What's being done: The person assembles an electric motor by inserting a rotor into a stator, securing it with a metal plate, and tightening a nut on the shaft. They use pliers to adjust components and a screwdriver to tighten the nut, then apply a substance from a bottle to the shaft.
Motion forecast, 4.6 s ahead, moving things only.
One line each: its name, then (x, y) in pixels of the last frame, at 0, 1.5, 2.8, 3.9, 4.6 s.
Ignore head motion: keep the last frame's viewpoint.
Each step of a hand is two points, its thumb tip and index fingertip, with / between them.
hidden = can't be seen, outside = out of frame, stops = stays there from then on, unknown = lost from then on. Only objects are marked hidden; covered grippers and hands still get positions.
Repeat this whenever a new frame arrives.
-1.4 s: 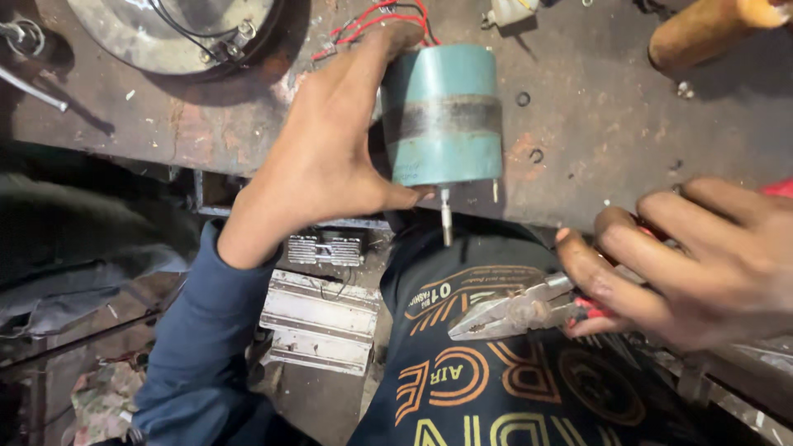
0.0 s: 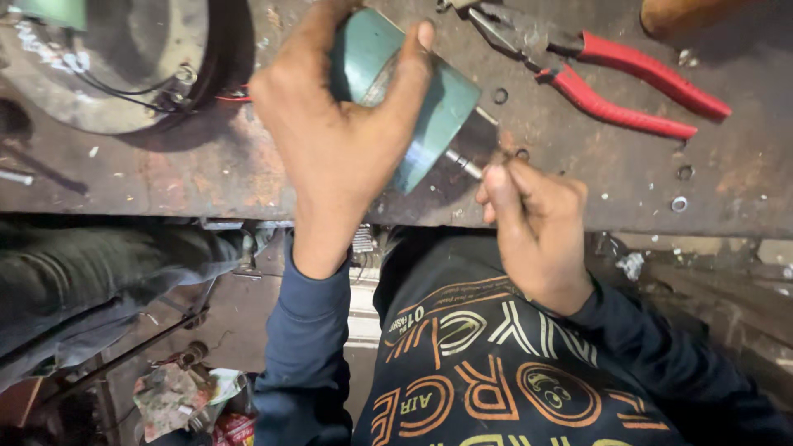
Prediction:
teal electric motor: (403, 99) (421, 119) (403, 98) (363, 84) (350, 76)
left hand: (420, 33)/(367, 12) (480, 152)/(378, 20) (476, 144)/(345, 7) (414, 172)/(299, 2) (451, 177)/(271, 149)
right hand: (491, 161)/(488, 190) (473, 167)/(486, 200) (515, 179)/(500, 202) outside outside

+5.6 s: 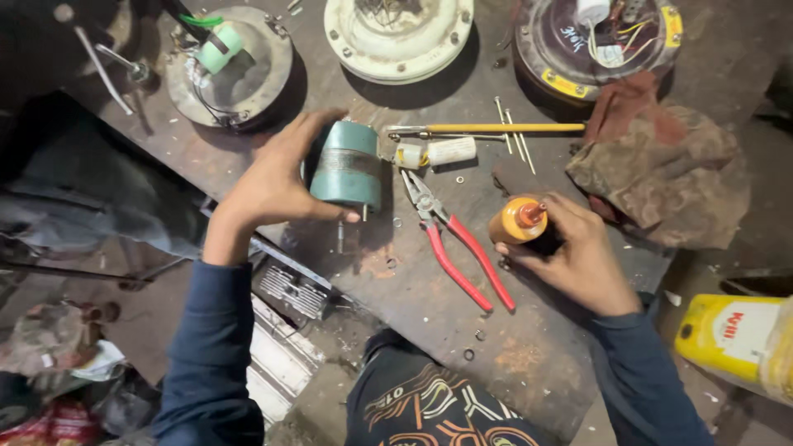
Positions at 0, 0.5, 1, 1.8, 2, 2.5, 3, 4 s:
teal electric motor: (348, 165) (356, 141) (344, 155) (347, 150) (348, 151) (346, 148) (358, 148) (358, 148)
orange squeeze bottle: (520, 221) (664, 117) (585, 112) (602, 119) stops
long thin bolt: (525, 149) (525, 149) (525, 149) (525, 149) (525, 149) (537, 168) (506, 222) (475, 229)
left hand: (362, 212)/(347, 101) (404, 158)/(295, 95) (352, 175)/(264, 126) (344, 178)/(255, 130) (344, 175)/(257, 129) (341, 175)/(256, 131) (474, 262)/(446, 209) (467, 224)/(468, 209)
right hand: (515, 251)/(537, 191) (625, 140)/(671, 119) (550, 122)/(613, 59) (539, 136)/(547, 125) (526, 149)/(544, 139) (544, 186)/(556, 175) (549, 235)/(535, 222) (528, 247)/(525, 231)

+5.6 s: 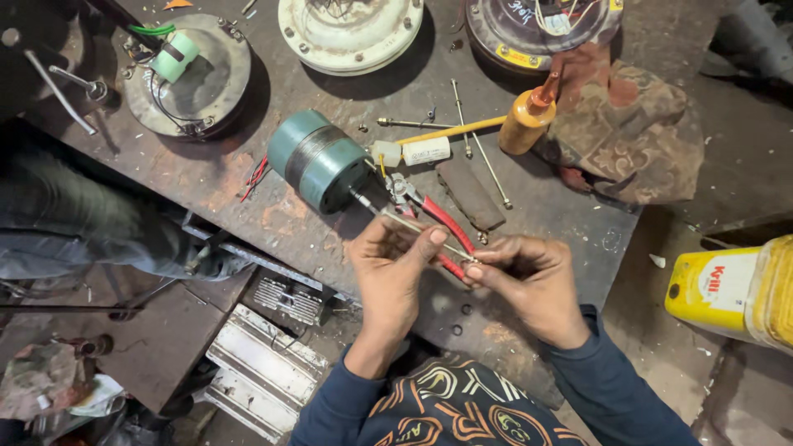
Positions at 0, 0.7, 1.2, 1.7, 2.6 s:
left hand: (434, 230)/(426, 220) (418, 239)/(414, 243) unknown
right hand: (476, 269)/(479, 261) (449, 281)/(454, 278) (430, 277)/(435, 282) (447, 277)/(453, 273) (476, 244)/(473, 230)

